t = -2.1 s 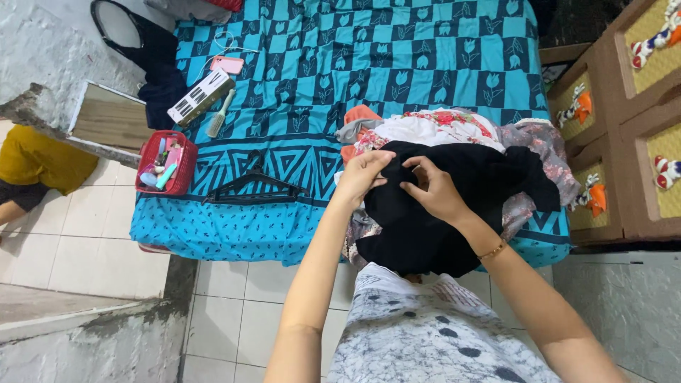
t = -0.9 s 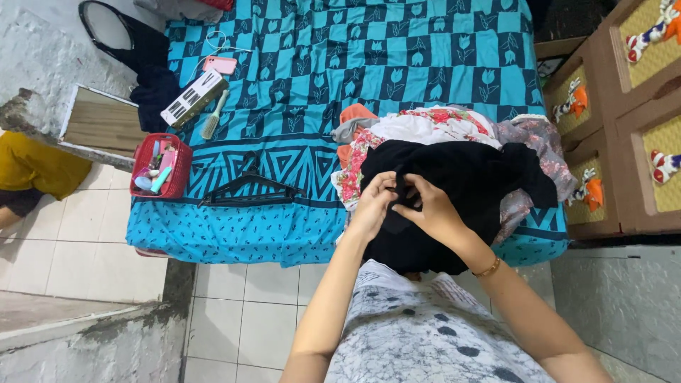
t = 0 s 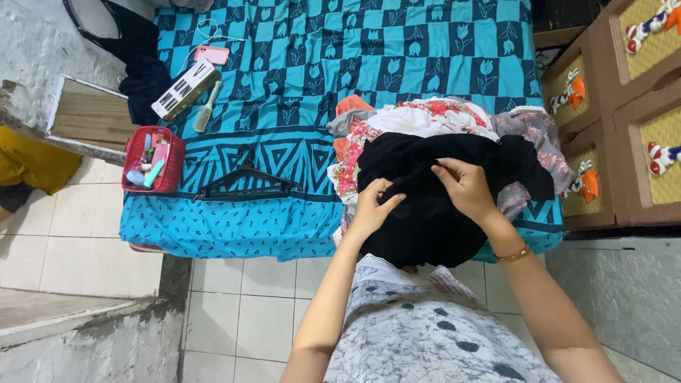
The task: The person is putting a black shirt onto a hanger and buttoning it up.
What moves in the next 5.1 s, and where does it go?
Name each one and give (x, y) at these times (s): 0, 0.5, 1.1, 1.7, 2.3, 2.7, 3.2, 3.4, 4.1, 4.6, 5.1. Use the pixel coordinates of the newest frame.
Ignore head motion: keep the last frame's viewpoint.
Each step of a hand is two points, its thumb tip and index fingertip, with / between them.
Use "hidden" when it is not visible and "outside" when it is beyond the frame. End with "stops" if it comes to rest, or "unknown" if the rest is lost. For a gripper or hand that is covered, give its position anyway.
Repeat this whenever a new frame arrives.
black button-up shirt: (438, 197) (439, 196) (444, 196) (448, 198) (461, 207) (471, 212) (488, 233) (477, 233) (482, 165) (456, 135) (489, 136)
left hand: (402, 197)/(394, 193) (407, 215)/(402, 209) (436, 224)/(436, 219) (403, 203)/(398, 203) (461, 247)/(454, 239) (424, 205)/(432, 198) (449, 220)/(465, 201) (442, 219)/(460, 203) (416, 129)/(400, 96) (386, 53)/(382, 51) (403, 109)/(398, 82)
right hand: (435, 169)/(434, 164) (495, 135)/(497, 138) (419, 185)/(424, 179) (428, 223)/(416, 218) (436, 210)/(443, 202) (473, 200)/(455, 199) (496, 211)/(470, 205) (509, 222)/(480, 196) (619, 77)/(632, 41) (621, 30)/(616, 14) outside

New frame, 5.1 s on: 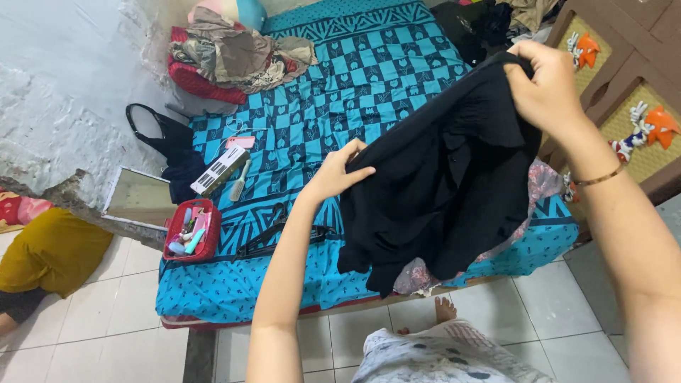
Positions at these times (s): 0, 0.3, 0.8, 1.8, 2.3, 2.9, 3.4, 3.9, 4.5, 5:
black button-up shirt: (442, 181) (455, 179) (467, 171) (453, 178) (427, 178) (432, 181) (439, 185) (446, 195) (460, 249) (443, 261)
left hand: (374, 173)/(367, 155) (379, 191)/(386, 171) (381, 178)/(383, 169) (368, 152)/(363, 146) (338, 100)/(334, 105) (342, 108)/(321, 116) (344, 122)/(322, 129) (348, 133)/(340, 130) (359, 212)/(349, 205) (360, 212)/(352, 210)
right hand: (510, 67)/(506, 69) (525, 62)/(522, 67) (573, 61)/(568, 64) (556, 84)/(552, 86) (526, 105)/(525, 107) (537, 104)/(551, 112) (559, 113)/(581, 129) (556, 132)/(581, 141) (568, 232)/(604, 248) (524, 216)/(550, 231)

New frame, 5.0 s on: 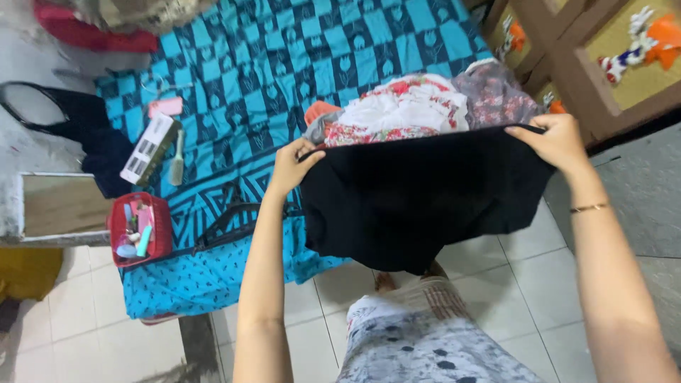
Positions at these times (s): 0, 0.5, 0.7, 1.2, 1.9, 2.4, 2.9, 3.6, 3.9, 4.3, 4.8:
black button-up shirt: (420, 197) (410, 201) (413, 199) (406, 187) (394, 185) (395, 193) (397, 197) (388, 173) (390, 173) (385, 163) (385, 181)
left hand: (323, 155)/(313, 154) (338, 152)/(330, 156) (338, 151)/(330, 154) (345, 151)/(338, 146) (359, 192)/(356, 172) (337, 174)/(338, 175) (334, 166)/(337, 165) (348, 159)/(346, 148) (346, 144)/(343, 139) (358, 132)/(353, 122) (412, 156)/(408, 157)
right hand: (511, 131)/(539, 144) (461, 142)/(480, 151) (454, 145)/(474, 151) (465, 143)/(471, 139) (440, 164)/(437, 155) (451, 160)/(451, 167) (441, 165)/(440, 173) (435, 161)/(442, 149) (438, 152)/(447, 151) (427, 140)/(428, 140) (429, 147)/(433, 141)

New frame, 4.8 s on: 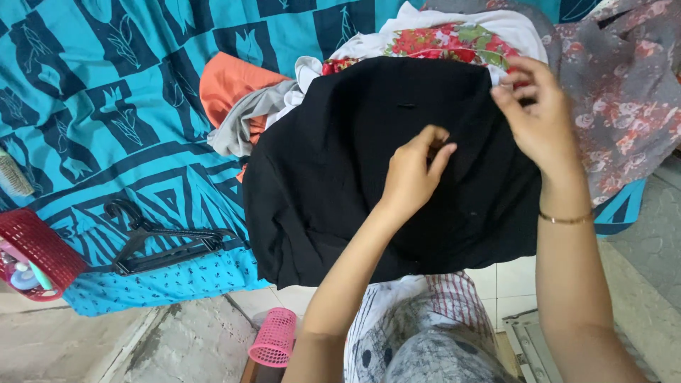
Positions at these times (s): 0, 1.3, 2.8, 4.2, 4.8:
black button-up shirt: (396, 181) (402, 178) (400, 203) (419, 223) (430, 201)
left hand: (453, 147)/(445, 138) (360, 106)/(365, 81) (387, 224)/(373, 220) (323, 242)/(306, 237) (437, 227)/(434, 207)
right hand: (493, 92)/(506, 69) (446, 126)/(438, 96) (387, 194)/(392, 187) (543, 225)/(570, 214) (543, 241)/(563, 227)

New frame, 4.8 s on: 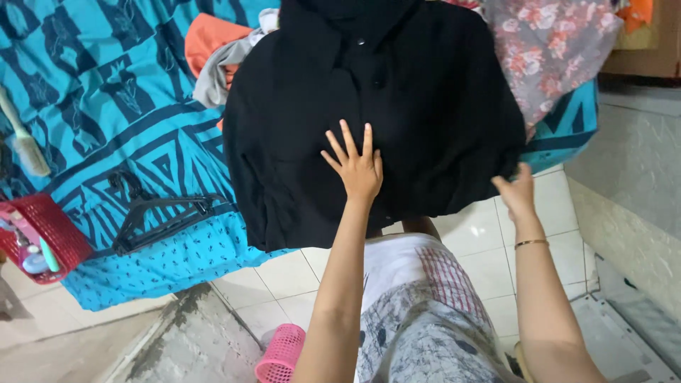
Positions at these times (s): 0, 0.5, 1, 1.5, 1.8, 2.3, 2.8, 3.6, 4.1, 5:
black button-up shirt: (370, 130) (381, 126) (383, 128) (378, 120) (359, 116) (330, 133) (299, 146) (407, 77) stops
black plastic hanger: (158, 216) (158, 216) (158, 216) (158, 216) (158, 216) (158, 216) (158, 216) (149, 207) (150, 203) (208, 210)
left hand: (378, 150)/(368, 125) (386, 149)/(374, 123) (378, 153)/(363, 128) (349, 153)/(327, 132) (340, 163)/(320, 143) (282, 195)/(251, 191) (239, 238)/(216, 235) (215, 253)/(210, 247) (199, 247)/(194, 241) (190, 236)/(158, 219)
right hand: (494, 177)/(510, 162) (640, 180)/(659, 167) (474, 155)/(489, 135) (383, 154)/(383, 129) (377, 150)/(378, 125) (345, 170)/(344, 141) (252, 219)/(239, 205) (176, 204)/(160, 193) (176, 189)/(168, 187) (236, 205)/(230, 200)

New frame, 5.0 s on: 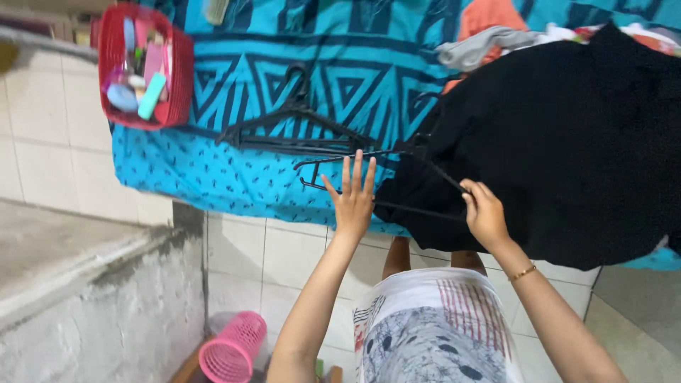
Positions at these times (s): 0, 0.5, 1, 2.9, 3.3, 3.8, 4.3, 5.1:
black button-up shirt: (559, 154) (559, 154) (559, 154) (529, 189) (529, 189) (524, 197) (526, 205) (532, 211)
black plastic hanger: (399, 179) (480, 199) (602, 225) hidden outside (669, 90) (676, 100) (678, 126)
left hand: (367, 194)/(373, 159) (462, 203)/(485, 171) (607, 241)/(661, 204) outside outside outside outside (618, 67)/(618, 70)
right hand: (465, 194)/(463, 185) (562, 241)/(563, 229) outside unknown

